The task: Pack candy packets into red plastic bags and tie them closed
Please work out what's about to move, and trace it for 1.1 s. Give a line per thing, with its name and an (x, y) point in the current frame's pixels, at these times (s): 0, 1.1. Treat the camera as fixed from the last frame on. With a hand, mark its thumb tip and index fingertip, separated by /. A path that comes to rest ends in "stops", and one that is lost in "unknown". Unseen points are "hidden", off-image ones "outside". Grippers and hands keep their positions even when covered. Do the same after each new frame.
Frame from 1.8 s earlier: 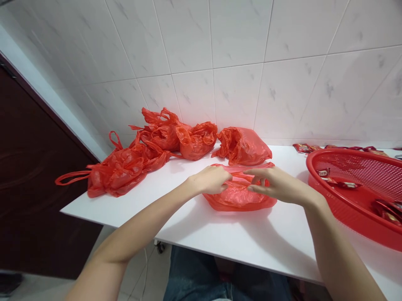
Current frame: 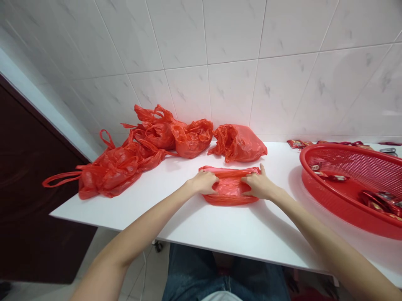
left hand: (215, 193)/(215, 189) (213, 161)/(230, 171)

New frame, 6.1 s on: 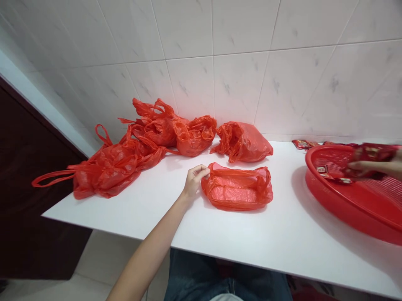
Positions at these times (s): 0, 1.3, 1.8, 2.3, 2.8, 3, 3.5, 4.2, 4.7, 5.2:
red plastic bag: (238, 188) (237, 188) (239, 186) (241, 179) (244, 176) (243, 176) (242, 179) (242, 177) (242, 172) (242, 172)
handful of red candy packets: hidden (233, 186) (233, 186) (233, 186) (233, 186) (239, 183) (239, 182) (238, 178) (240, 175) (239, 173)
left hand: (210, 171)/(208, 177) (214, 177)/(215, 176) (208, 182)/(219, 173) (208, 180)/(213, 171) (219, 181)/(223, 182) (229, 187)/(233, 183) (231, 194)/(232, 174) (230, 183)/(233, 177) (239, 182)/(237, 178) (235, 175)/(232, 184)

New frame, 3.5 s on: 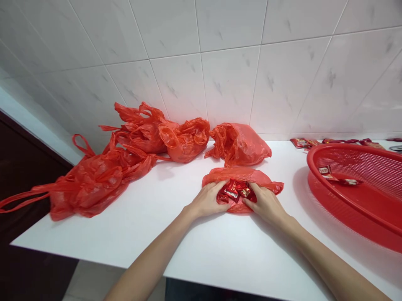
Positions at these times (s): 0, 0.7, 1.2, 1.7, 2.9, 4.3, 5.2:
left hand: (229, 204)/(230, 181) (228, 193)/(231, 185) (236, 194)/(235, 188) (231, 187)/(229, 196) (230, 189)/(227, 204) (231, 197)/(233, 202) (216, 189)/(219, 182)
right hand: (247, 198)/(246, 193) (243, 193)/(239, 185) (237, 193)/(239, 200) (241, 194)/(243, 203) (240, 195)/(239, 206) (242, 197)/(242, 205) (259, 181)/(258, 178)

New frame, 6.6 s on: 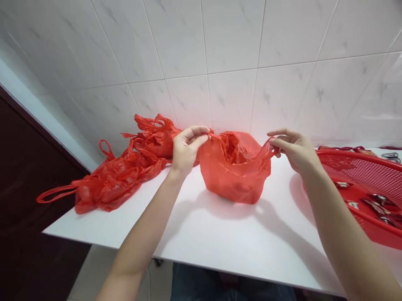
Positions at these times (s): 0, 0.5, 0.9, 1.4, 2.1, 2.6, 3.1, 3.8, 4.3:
left hand: (207, 135)/(205, 130) (251, 148)/(249, 130) (249, 145)/(247, 129) (231, 129)/(228, 120) (203, 133)/(198, 126) (209, 141)/(201, 131) (213, 140)/(211, 140) (219, 144)/(220, 147) (228, 148)/(228, 142)
right hand: (268, 138)/(270, 135) (246, 132)/(242, 123) (245, 139)/(244, 123) (238, 141)/(233, 151) (255, 127)/(254, 137) (258, 128)/(257, 136) (256, 131)/(255, 137) (243, 140)/(245, 145) (231, 157)/(234, 163)

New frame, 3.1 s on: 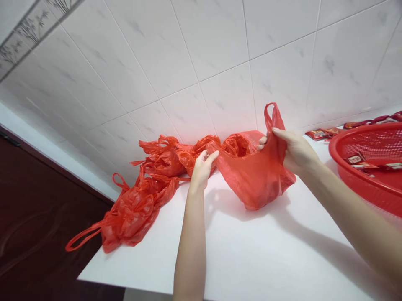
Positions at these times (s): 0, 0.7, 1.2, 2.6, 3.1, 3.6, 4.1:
red plastic bag: (256, 179) (258, 185) (255, 195) (250, 200) (245, 204) (246, 199) (247, 184)
left hand: (222, 150)/(219, 150) (230, 159)/(232, 160) (241, 159)/(239, 152) (244, 176)/(238, 181) (236, 166)/(244, 167) (225, 169)/(226, 164) (223, 150)/(222, 149)
right hand: (268, 129)/(269, 136) (255, 144)/(259, 149) (248, 168)/(253, 174) (258, 170)/(248, 171) (250, 164)/(251, 167) (276, 189)/(285, 193) (258, 153)/(264, 159)

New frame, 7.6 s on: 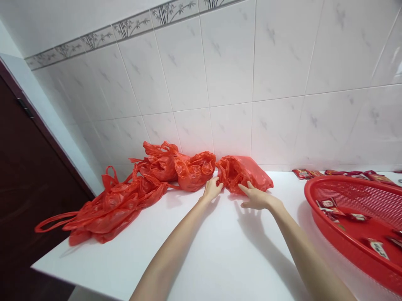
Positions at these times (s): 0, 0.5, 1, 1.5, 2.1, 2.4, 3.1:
red plastic bag: (231, 174) (230, 180) (221, 163) (221, 188) (231, 186) (236, 196) (228, 221)
left hand: (223, 184)/(224, 181) (222, 180)/(221, 172) (194, 163)/(187, 162) (194, 160)/(190, 162) (209, 177)/(214, 169) (216, 179)/(225, 171) (214, 192)/(226, 189)
right hand: (244, 207)/(237, 185) (230, 187)/(230, 168) (254, 161)/(261, 166) (254, 160)/(259, 166) (235, 180)/(236, 157) (237, 184)/(226, 174) (226, 204)/(224, 215)

